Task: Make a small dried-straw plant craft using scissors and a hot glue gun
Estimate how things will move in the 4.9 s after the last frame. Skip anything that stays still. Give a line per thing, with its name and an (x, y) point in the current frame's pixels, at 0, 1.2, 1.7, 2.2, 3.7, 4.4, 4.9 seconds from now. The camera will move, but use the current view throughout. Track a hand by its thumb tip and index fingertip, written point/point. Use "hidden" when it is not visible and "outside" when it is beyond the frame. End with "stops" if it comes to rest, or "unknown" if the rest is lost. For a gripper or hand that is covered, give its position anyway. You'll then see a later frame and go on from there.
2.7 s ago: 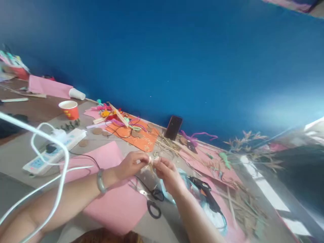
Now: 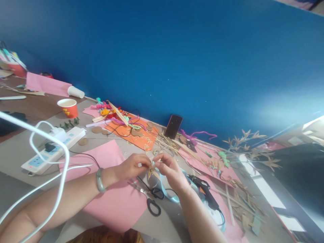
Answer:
small dried-straw leaf sprig: (152, 169) (152, 162) (153, 159) (150, 155) (142, 147) (158, 152) (245, 153)
left hand: (151, 168)/(151, 171) (148, 163)/(149, 165) (147, 161)/(148, 164) (147, 158)/(147, 159) (146, 158)/(142, 158) (146, 152)/(146, 158) (144, 150)/(142, 158)
right hand: (154, 162)/(156, 163) (159, 158)/(157, 159) (156, 158)/(157, 162) (157, 158)/(157, 162) (147, 158)/(147, 161) (164, 165)/(166, 170) (250, 170)/(249, 172)

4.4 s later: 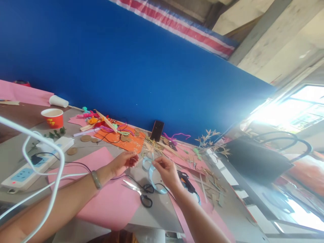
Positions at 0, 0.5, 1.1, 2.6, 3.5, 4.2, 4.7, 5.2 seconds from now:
small dried-straw leaf sprig: (147, 153) (206, 145) (193, 159) hidden hidden (184, 157) stops
left hand: (137, 153)/(137, 159) (135, 151)/(133, 159) (134, 151)/(132, 159) (137, 151)/(136, 159) (140, 161)/(138, 166) stops
right hand: (152, 161)/(155, 166) (209, 155)/(209, 157) (200, 163)/(199, 167) (171, 168)/(170, 168) (166, 165)/(169, 168) (155, 189)/(155, 194) (160, 166)/(162, 171) (146, 185)/(144, 186)

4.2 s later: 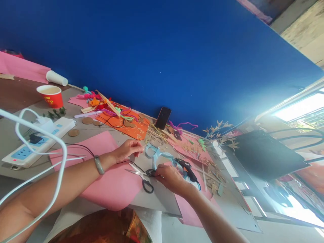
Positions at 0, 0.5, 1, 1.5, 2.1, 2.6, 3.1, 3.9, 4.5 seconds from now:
left hand: (144, 149)/(141, 152) (145, 150)/(142, 153) (145, 149)/(142, 152) (145, 149)/(142, 153) (136, 130)/(145, 139) (139, 132)/(143, 140) (138, 134)/(150, 140) (142, 135)/(149, 144) (140, 136)/(139, 134)
right hand: (157, 176)/(157, 179) (167, 156)/(168, 160) (149, 171)/(146, 172) (149, 170)/(148, 174) (151, 139)/(152, 146) (136, 135)/(137, 136) (140, 137)/(138, 141) (148, 131)/(147, 140) (143, 136)/(142, 140)

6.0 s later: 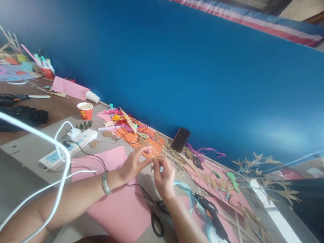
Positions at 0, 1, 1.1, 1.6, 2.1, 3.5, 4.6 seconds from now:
left hand: (151, 159)/(151, 148) (142, 143)/(157, 148) (142, 143)/(158, 149) (143, 144)/(160, 152) (143, 143)/(160, 151) (145, 147)/(158, 149) (149, 156)/(162, 155)
right hand: (156, 159)/(154, 164) (162, 160)/(158, 158) (164, 160)/(160, 160) (170, 154)/(167, 159) (168, 153)/(166, 158) (162, 153)/(161, 154) (170, 152)/(168, 161)

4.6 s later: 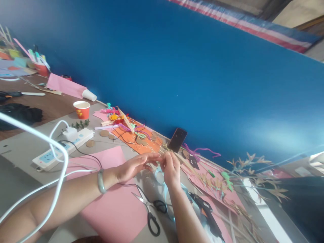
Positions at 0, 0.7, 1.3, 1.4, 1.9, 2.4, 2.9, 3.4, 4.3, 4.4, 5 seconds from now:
left hand: (146, 156)/(159, 155) (147, 156)/(158, 158) (140, 145)/(155, 151) (142, 148)/(156, 153) (148, 159)/(156, 161) (145, 152)/(154, 166) (144, 153)/(153, 169) (141, 147)/(153, 167) (136, 141)/(155, 162) (135, 140)/(154, 159) (144, 155)/(155, 163)
right hand: (167, 152)/(165, 161) (160, 157)/(158, 160) (167, 152)/(163, 162) (164, 152)/(160, 156) (156, 158)/(156, 161) (155, 160)/(158, 165) (153, 163)/(156, 167) (154, 163)/(157, 166) (161, 158)/(161, 162) (162, 157)/(159, 160) (157, 159)/(157, 162)

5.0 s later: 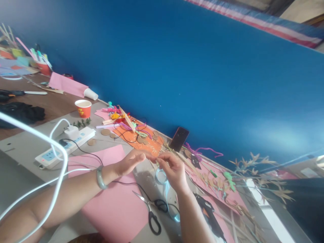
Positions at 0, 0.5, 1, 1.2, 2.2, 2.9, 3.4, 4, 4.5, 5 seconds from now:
left hand: (146, 154)/(156, 162) (148, 159)/(156, 162) (140, 141)/(152, 150) (148, 154)/(150, 147) (151, 156)/(151, 153) (151, 155)/(150, 151) (153, 155)/(152, 156) (152, 159)/(149, 153) (152, 164)/(149, 154) (153, 164)/(152, 156)
right hand: (158, 158)/(158, 161) (158, 159)/(156, 162) (163, 154)/(162, 158) (161, 154)/(158, 158) (155, 159)/(153, 161) (153, 160)/(150, 159) (154, 161)/(151, 164) (153, 157)/(153, 161) (152, 162)/(154, 167) (153, 161)/(154, 165)

